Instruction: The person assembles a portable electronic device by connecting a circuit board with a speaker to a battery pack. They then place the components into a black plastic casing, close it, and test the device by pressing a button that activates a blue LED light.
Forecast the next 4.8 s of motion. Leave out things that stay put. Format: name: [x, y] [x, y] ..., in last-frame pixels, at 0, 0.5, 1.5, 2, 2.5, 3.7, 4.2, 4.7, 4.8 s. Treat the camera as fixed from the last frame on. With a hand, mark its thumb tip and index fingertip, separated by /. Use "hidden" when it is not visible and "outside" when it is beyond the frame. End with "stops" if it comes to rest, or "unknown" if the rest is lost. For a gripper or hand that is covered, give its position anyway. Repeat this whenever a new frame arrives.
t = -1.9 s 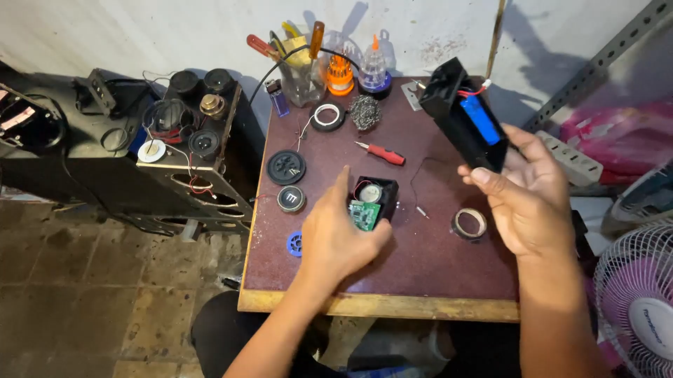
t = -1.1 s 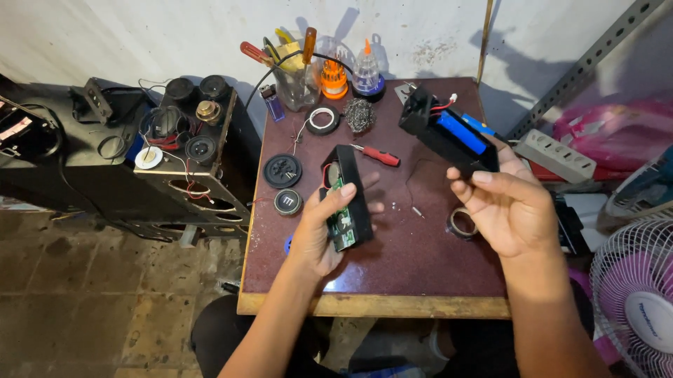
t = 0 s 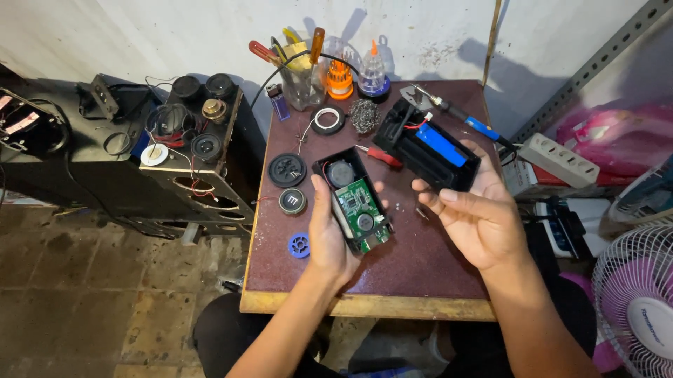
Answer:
black casing half with green circuit board and speaker: [353, 201] [348, 207] [352, 206] [358, 209] [361, 211] [357, 213] [357, 214] [361, 219] [369, 217]
black casing half with blue battery: [427, 148] [414, 160] [404, 169] [411, 174] [405, 187] [449, 167] [458, 167] [479, 197] [478, 200]
left hand: [315, 179]/[364, 176] [326, 182]/[358, 167] [333, 188]/[358, 166] [343, 186]/[364, 171] [351, 182]/[367, 183] [342, 173]/[386, 192] [346, 175]/[383, 202] [377, 237]/[369, 157] [386, 245]/[372, 159]
right hand: [444, 198]/[460, 148] [422, 211]/[447, 157] [406, 218]/[426, 160] [404, 216]/[424, 164] [410, 190]/[401, 187] [483, 171]/[423, 160] [469, 198]/[434, 148] [433, 207]/[496, 172] [429, 209]/[496, 182]

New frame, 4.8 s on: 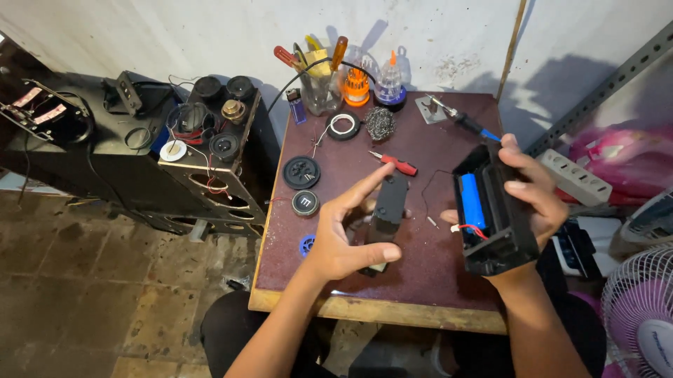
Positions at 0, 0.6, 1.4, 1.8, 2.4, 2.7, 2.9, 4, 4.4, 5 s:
black casing half with green circuit board and speaker: [385, 222] [383, 225] [380, 225] [379, 225] [379, 227] [377, 227] [369, 222] [335, 207] [341, 210] [353, 210]
black casing half with blue battery: [494, 211] [488, 212] [493, 213] [491, 209] [462, 202] [456, 200] [452, 200] [401, 234] [392, 244] [395, 239]
left hand: [401, 250]/[390, 166] [399, 253]/[390, 168] [392, 240]/[390, 166] [384, 225]/[391, 162] [368, 192]/[403, 183] [375, 194]/[399, 184] [366, 188]/[386, 185] [321, 171]/[351, 176] [329, 176]/[359, 172] [335, 178]/[364, 157]
right hand: [444, 217]/[513, 194] [442, 222]/[509, 197] [444, 219]/[514, 193] [443, 215]/[511, 192] [426, 220]/[466, 176] [424, 215]/[461, 173] [421, 218]/[458, 174] [387, 256]/[422, 222] [377, 267]/[411, 239] [405, 259]/[401, 240]

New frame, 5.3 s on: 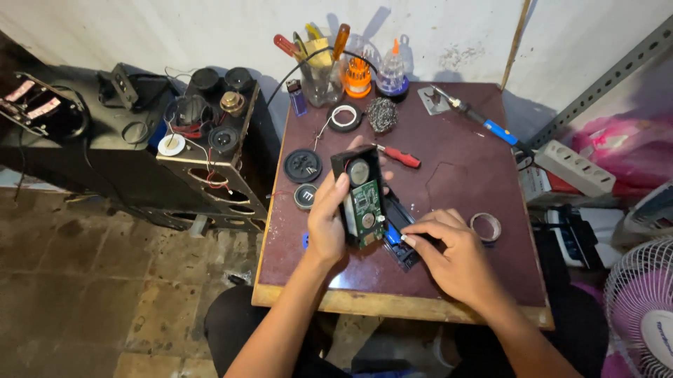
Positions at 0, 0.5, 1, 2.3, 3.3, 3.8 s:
black casing half with green circuit board and speaker: [360, 197] [367, 190] [376, 192] [380, 189] [384, 213] [377, 230]
black casing half with blue battery: [401, 231] [406, 203] [410, 199] stops
left hand: [344, 175]/[360, 142] [355, 176]/[352, 134] [377, 215]/[376, 146] [384, 193]/[373, 140] [379, 260]/[390, 167] [372, 288]/[390, 194]
right hand: [408, 238]/[404, 233] [419, 212]/[416, 208] [417, 214]/[411, 210] stops

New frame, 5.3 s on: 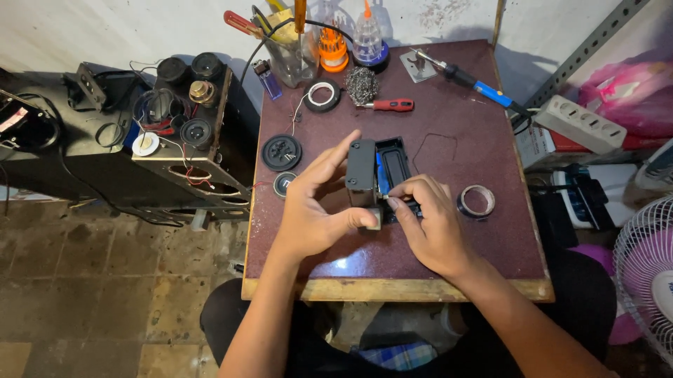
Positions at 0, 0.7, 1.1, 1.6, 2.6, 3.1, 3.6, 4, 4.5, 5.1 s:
black casing half with green circuit board and speaker: [364, 181] [370, 189] [363, 200] [384, 216] [371, 211] [374, 212] [372, 213] [369, 212] [370, 211] [365, 206]
left hand: [380, 229]/[355, 134] [390, 246]/[370, 145] [386, 253]/[382, 168] [388, 250]/[393, 167] [392, 248]/[389, 182] [394, 245]/[389, 178] [391, 246]/[386, 179] [394, 248]/[387, 180] [394, 249]/[387, 181] [388, 244]/[385, 177]

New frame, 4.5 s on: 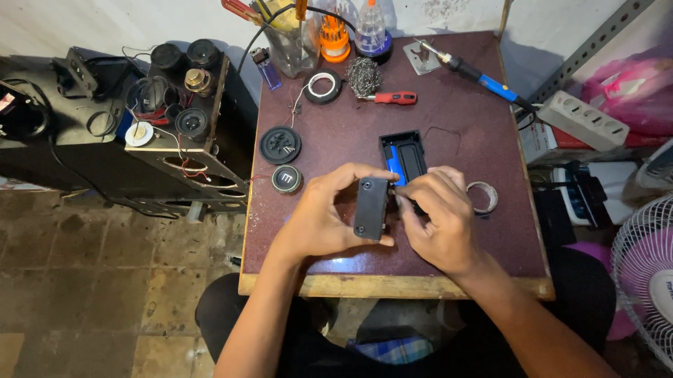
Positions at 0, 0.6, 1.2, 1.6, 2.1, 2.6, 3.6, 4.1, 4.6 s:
black casing half with green circuit board and speaker: [372, 208] [368, 203] [364, 200] [364, 206] [372, 208] [410, 202] [407, 175] stops
left hand: [397, 248]/[391, 178] [390, 242]/[389, 174] [386, 240]/[387, 165] [385, 243]/[388, 169] [394, 241]/[389, 176] [421, 235]/[421, 155] [390, 220]/[398, 146] [396, 223]/[404, 147] [396, 223]/[402, 149]
right hand: [401, 194]/[399, 195] [401, 194]/[399, 193] [401, 193]/[401, 193] [401, 194]/[401, 194] [403, 194]/[401, 190] [447, 221]/[448, 144] [420, 173]/[431, 123] stops

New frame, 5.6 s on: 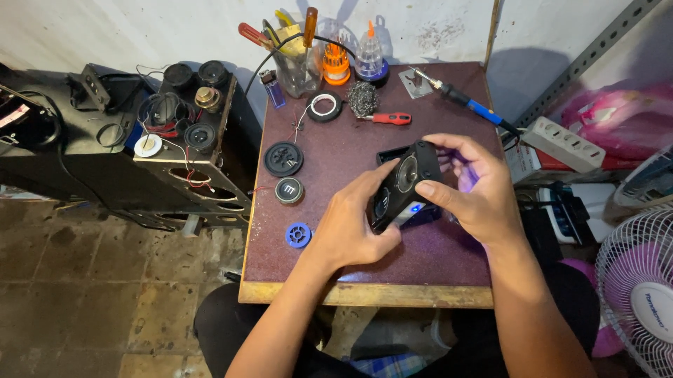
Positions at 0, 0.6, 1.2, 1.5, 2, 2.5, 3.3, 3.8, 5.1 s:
black casing half with green circuit board and speaker: [406, 188] [408, 187] [407, 185] [408, 185] [408, 185] [405, 182] [397, 177] [395, 177] [390, 177]
left hand: [396, 229]/[400, 159] [401, 227]/[399, 160] [408, 222]/[399, 160] [408, 223]/[398, 161] [408, 224]/[398, 162] [410, 218]/[395, 164] [407, 204]/[382, 168] [406, 196]/[381, 170] [395, 190]/[375, 173]
right hand: [417, 189]/[430, 139] [420, 185]/[432, 139] [423, 181]/[431, 138] [422, 181]/[431, 138] [423, 181]/[431, 138] [432, 167]/[427, 130] [443, 160]/[427, 150] [433, 172]/[426, 155] [425, 189]/[421, 165]

